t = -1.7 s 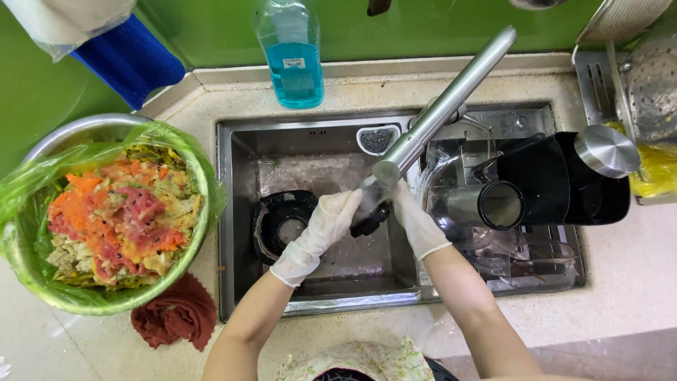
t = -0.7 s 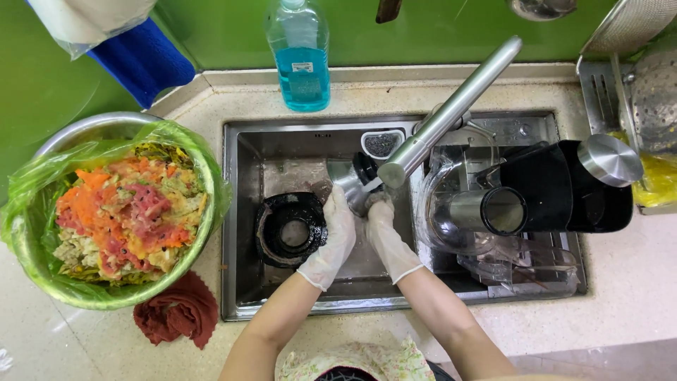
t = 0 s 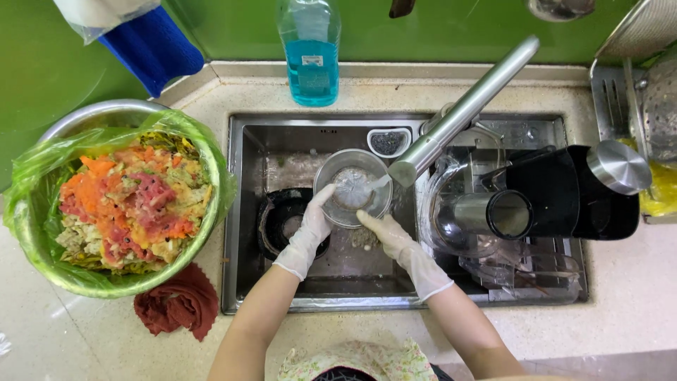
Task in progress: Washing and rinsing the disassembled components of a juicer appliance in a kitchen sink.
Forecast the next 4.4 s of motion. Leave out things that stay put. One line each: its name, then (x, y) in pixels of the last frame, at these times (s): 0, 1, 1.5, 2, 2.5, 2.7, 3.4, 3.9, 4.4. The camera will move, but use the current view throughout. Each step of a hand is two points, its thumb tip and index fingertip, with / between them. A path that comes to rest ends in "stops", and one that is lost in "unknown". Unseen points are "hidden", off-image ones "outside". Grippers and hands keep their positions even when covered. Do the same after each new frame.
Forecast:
conical steel juicer filter basket: (353, 187) (367, 196) (389, 204) (361, 217) (431, 251) (510, 284) (556, 290) stops
black and steel juicer bowl with spout: (288, 223) (288, 223) (288, 223) (288, 223) (288, 223) (296, 225) (319, 220) (346, 216) (351, 190)
steel wool scourer: (363, 237) (361, 222) (368, 262) stops
left hand: (329, 186)/(340, 181) (356, 193)/(351, 172) (359, 199)/(376, 174) (335, 221)/(349, 218) (316, 212)/(318, 209) (287, 215)/(260, 204) (300, 227)/(290, 231) (344, 219)/(311, 202) (361, 220)/(325, 188)
right hand: (363, 215)/(358, 218) (367, 229)/(362, 219) (394, 271)/(392, 256) (382, 252)/(386, 231) (474, 273)/(462, 274) (554, 321)/(545, 318) (482, 280)/(503, 269) (364, 177)/(352, 172) (365, 181)/(352, 186)

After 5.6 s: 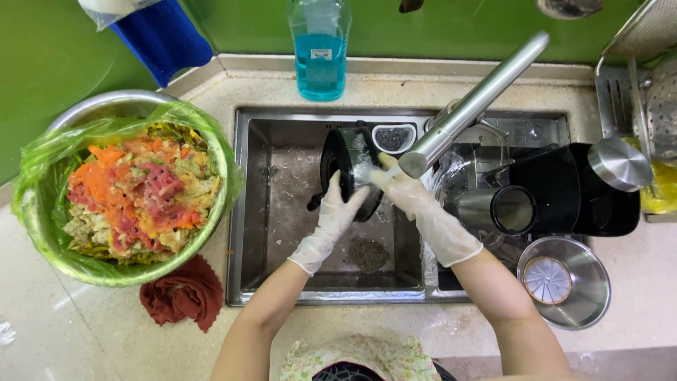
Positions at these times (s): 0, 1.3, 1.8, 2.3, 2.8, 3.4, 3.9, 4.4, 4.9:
black and steel juicer bowl with spout: (349, 171) (364, 188) (331, 151) (325, 153) (328, 146) (334, 149) (321, 171) (357, 183) (376, 188)
left hand: (373, 195)/(338, 167) (310, 170)/(340, 170) (294, 165)/(314, 159) (282, 169)/(302, 161) (290, 171)/(309, 166) (296, 170)/(313, 159) (265, 183)/(290, 165) (305, 170)/(340, 172) (345, 153)/(367, 164)
right hand: (370, 174)/(386, 155) (350, 187)/(347, 175) (360, 218)/(341, 184) (368, 196)/(362, 172) (368, 202)/(363, 185) (373, 212)/(363, 203) (372, 195)/(364, 207) (411, 200)/(418, 180) (385, 170)/(378, 172)

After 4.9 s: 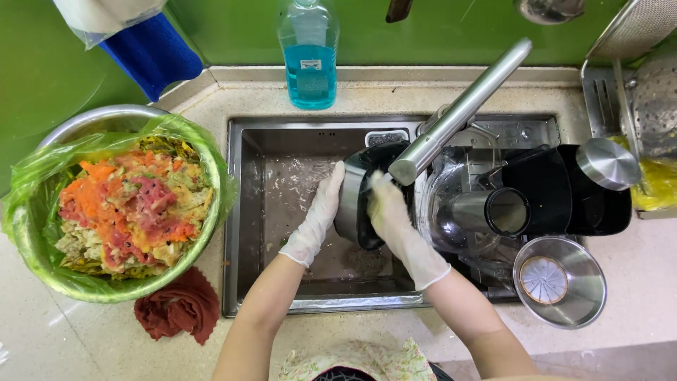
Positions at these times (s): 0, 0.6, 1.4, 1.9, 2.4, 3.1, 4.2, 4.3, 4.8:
black and steel juicer bowl with spout: (370, 197) (367, 210) (364, 195) (345, 180) (354, 200) (356, 187) (326, 218) (325, 224) (347, 221)
steel faucet lever handle: (483, 130) (483, 130) (483, 130) (483, 130) (483, 130) (483, 130) (466, 146) (469, 145) (479, 139)
left hand: (338, 164)/(360, 174) (332, 175)/(355, 185) (322, 171)/(344, 178) (290, 169)/(320, 164) (304, 185)/(330, 183) (374, 202)/(366, 177) (297, 218)/(300, 200) (299, 227)/(303, 206) (305, 240)/(295, 197)
right hand: (379, 178)/(372, 181) (378, 190)/(376, 184) (359, 195)/(352, 188) (367, 184)/(356, 173) (364, 176)/(349, 168) (360, 172)/(356, 183) (429, 170)/(446, 155) (383, 213)/(392, 180) (379, 209)/(380, 209)

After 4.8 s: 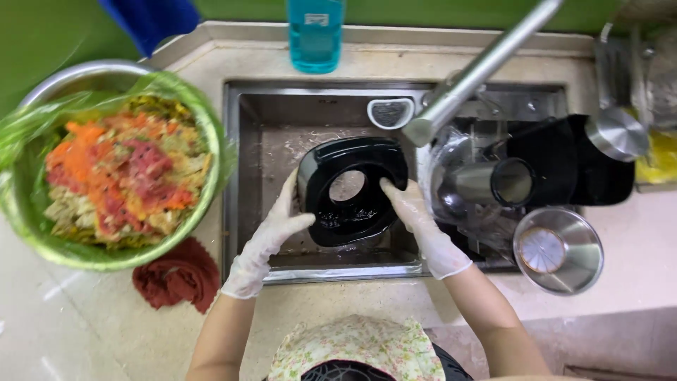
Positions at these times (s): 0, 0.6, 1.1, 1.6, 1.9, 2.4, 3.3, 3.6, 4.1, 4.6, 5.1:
black and steel juicer bowl with spout: (352, 190) (338, 178) (336, 188) (352, 202) (440, 191) (612, 205) (560, 200) (464, 192) (460, 188) stops
clear juicer lid with steel feed chute: (474, 182) (474, 182) (474, 182) (474, 182) (474, 182) (463, 185) (394, 199) (338, 193) (333, 176) (337, 179) (329, 178)
left hand: (311, 208)/(300, 164) (302, 194)/(305, 181) (307, 204)/(298, 188) (328, 214)/(306, 180) (382, 177)/(391, 162) (470, 183)/(429, 177) (380, 199)/(374, 196) (321, 187)/(318, 191) (322, 161)/(310, 166) (334, 160)/(319, 158) (313, 166)/(303, 168)
right hand: (384, 179)/(384, 179) (501, 263)/(549, 250) (496, 248)/(531, 229) (430, 221)/(464, 183) (473, 229)/(466, 212) (650, 269)/(623, 234) (616, 265)/(577, 226) (497, 226)/(471, 208) (439, 150)/(483, 118) (362, 175)/(365, 140) (369, 156)/(374, 141)

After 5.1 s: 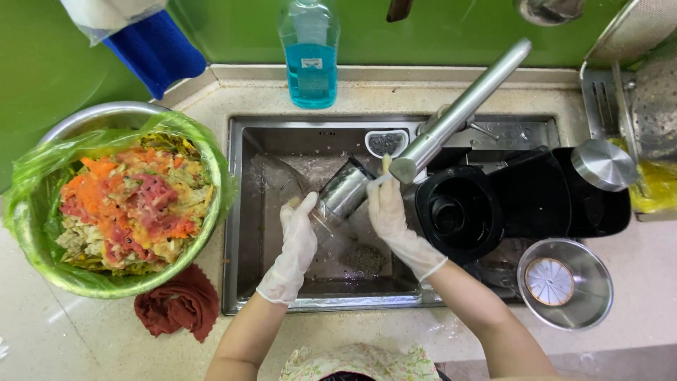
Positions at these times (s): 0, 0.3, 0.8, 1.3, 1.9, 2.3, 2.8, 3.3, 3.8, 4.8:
conical steel juicer filter basket: (563, 284) (563, 284) (563, 284) (563, 284) (563, 284) (563, 284) (563, 284) (563, 284) (563, 284) (478, 212)
clear juicer lid with steel feed chute: (328, 205) (311, 205) (329, 203) (338, 205) (334, 199) (350, 199) (341, 202) (341, 199) (352, 233) (350, 240)
steel wool scourer: (364, 259) (365, 252) (347, 201) (363, 175) (368, 248) stops
left hand: (312, 195)/(303, 196) (296, 196)/(285, 195) (314, 194)/(312, 196) (315, 189)/(315, 197) (320, 185)/(316, 190) (360, 195)/(353, 188) (348, 233)/(332, 229) (346, 244)/(334, 237) (340, 250)/(329, 233) (329, 261)/(312, 249)
right hand: (367, 184)/(372, 170) (358, 258)/(354, 236) (346, 214)/(353, 200) (360, 173)/(358, 167) (367, 189)/(361, 187) (360, 180)/(348, 174) (445, 135)/(462, 127) (440, 178)/(464, 156) (495, 274)/(527, 259) (454, 234)/(458, 223)

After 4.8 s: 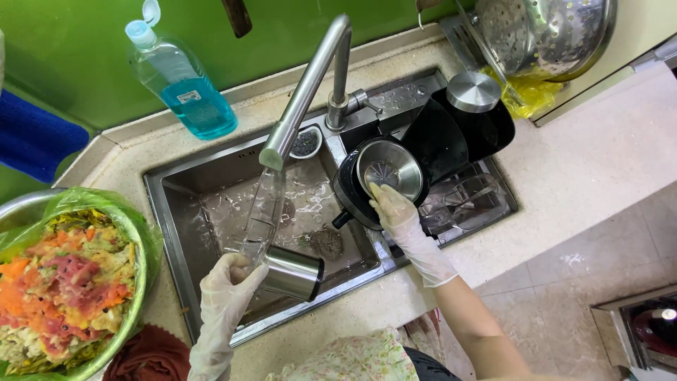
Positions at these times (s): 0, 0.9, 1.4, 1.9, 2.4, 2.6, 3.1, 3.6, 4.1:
conical steel juicer filter basket: (388, 173) (390, 189) (390, 189) (345, 209) (344, 211) (349, 210) (346, 210) (316, 207) (313, 209)
black and steel juicer bowl with spout: (378, 184) (378, 184) (382, 193) (347, 214) (347, 212) (351, 212) (346, 214) (318, 212) (320, 214)
clear juicer lid with steel feed chute: (267, 241) (416, 190) (406, 185) (354, 191) (354, 193) (355, 194) (343, 196) (301, 199) (296, 203)
left hand: (264, 268)/(246, 264) (374, 155)/(381, 172) (362, 165)/(348, 168) (295, 210)/(317, 208) (307, 189)/(319, 185) (326, 188)/(323, 179) (314, 195)/(321, 186) (264, 215)/(273, 207) (259, 237)/(272, 227)
right hand: (377, 201)/(375, 189) (414, 232)/(429, 191) (415, 207)/(430, 180) (353, 220)/(363, 181) (353, 224)/(374, 172) (353, 225)/(358, 179) (436, 227)/(429, 224) (432, 204)/(420, 209) (444, 202)/(415, 216)

